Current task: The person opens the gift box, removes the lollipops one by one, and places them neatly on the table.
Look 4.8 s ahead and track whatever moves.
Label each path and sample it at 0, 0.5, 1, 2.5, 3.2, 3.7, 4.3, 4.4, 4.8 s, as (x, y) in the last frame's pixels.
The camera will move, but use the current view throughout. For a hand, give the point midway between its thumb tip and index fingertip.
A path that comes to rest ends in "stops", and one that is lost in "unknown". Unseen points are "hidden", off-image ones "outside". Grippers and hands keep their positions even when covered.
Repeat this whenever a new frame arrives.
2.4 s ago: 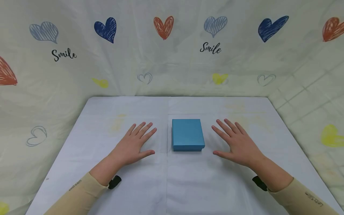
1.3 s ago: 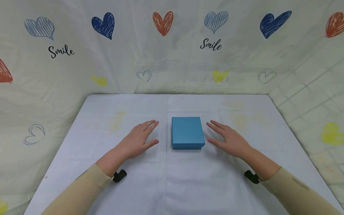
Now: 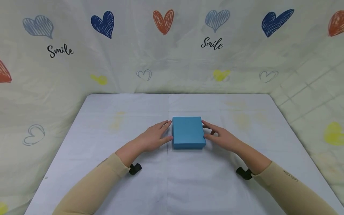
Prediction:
blue gift box lid: (189, 131) (189, 131) (189, 130) (189, 129) (188, 123) (186, 120) (186, 120) (186, 121) (186, 123)
right hand: (207, 128) (207, 129) (207, 129) (208, 127) (208, 121) (207, 117) (207, 115) (208, 113) (208, 111)

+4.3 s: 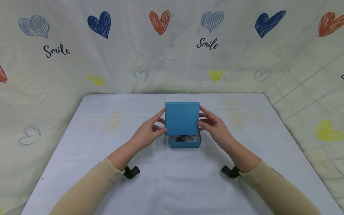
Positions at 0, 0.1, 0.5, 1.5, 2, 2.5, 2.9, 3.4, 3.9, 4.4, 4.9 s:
blue gift box lid: (182, 119) (182, 120) (182, 122) (181, 122) (179, 123) (178, 122) (176, 121) (176, 122) (175, 123) stops
left hand: (171, 119) (171, 120) (171, 122) (168, 121) (167, 118) (167, 120) (164, 125) (164, 131) (164, 133) (165, 136) (162, 135)
right hand: (203, 114) (204, 112) (204, 109) (202, 113) (200, 117) (200, 119) (201, 117) (198, 116) (196, 121) (196, 123) (196, 125)

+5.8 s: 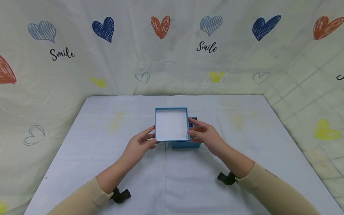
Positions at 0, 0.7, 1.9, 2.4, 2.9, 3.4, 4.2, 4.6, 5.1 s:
blue gift box lid: (172, 124) (156, 128) (135, 142) stops
left hand: (161, 133) (144, 138) (123, 149) (125, 150) (126, 147) (125, 144) (145, 133) (157, 130) (170, 131)
right hand: (192, 125) (176, 118) (153, 144) (154, 146) (154, 145) (155, 145) (171, 134) (193, 129) (195, 131)

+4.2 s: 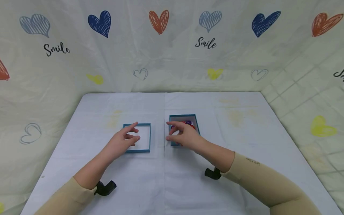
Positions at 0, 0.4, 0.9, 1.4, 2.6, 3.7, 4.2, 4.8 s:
purple lollipop: (182, 131) (182, 131) (182, 131) (182, 131) (182, 129) (205, 110) (208, 124) (207, 124)
left hand: (143, 130) (155, 127) (169, 128) (177, 129) stops
right hand: (170, 131) (192, 126) (194, 128) (189, 129) (184, 131) (209, 112) (212, 124) (211, 124)

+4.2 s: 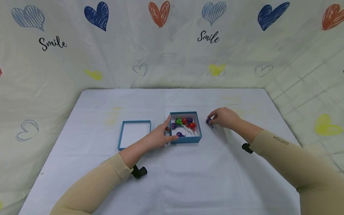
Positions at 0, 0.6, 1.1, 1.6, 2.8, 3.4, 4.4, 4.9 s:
purple lollipop: (179, 134) (179, 134) (179, 134) (179, 134) (179, 134) (179, 134) (180, 122) (192, 109)
right hand: (214, 122) (213, 121) (212, 122) (212, 115) (186, 130) (182, 136) (185, 123) (197, 111)

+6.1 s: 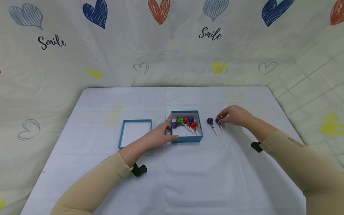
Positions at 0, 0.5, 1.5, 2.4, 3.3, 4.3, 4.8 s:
purple lollipop: (175, 124) (175, 124) (175, 124) (175, 124) (175, 124) (175, 123) (178, 117)
right hand: (223, 120) (224, 117) (196, 115) (183, 124) (180, 126) (179, 125) (182, 118)

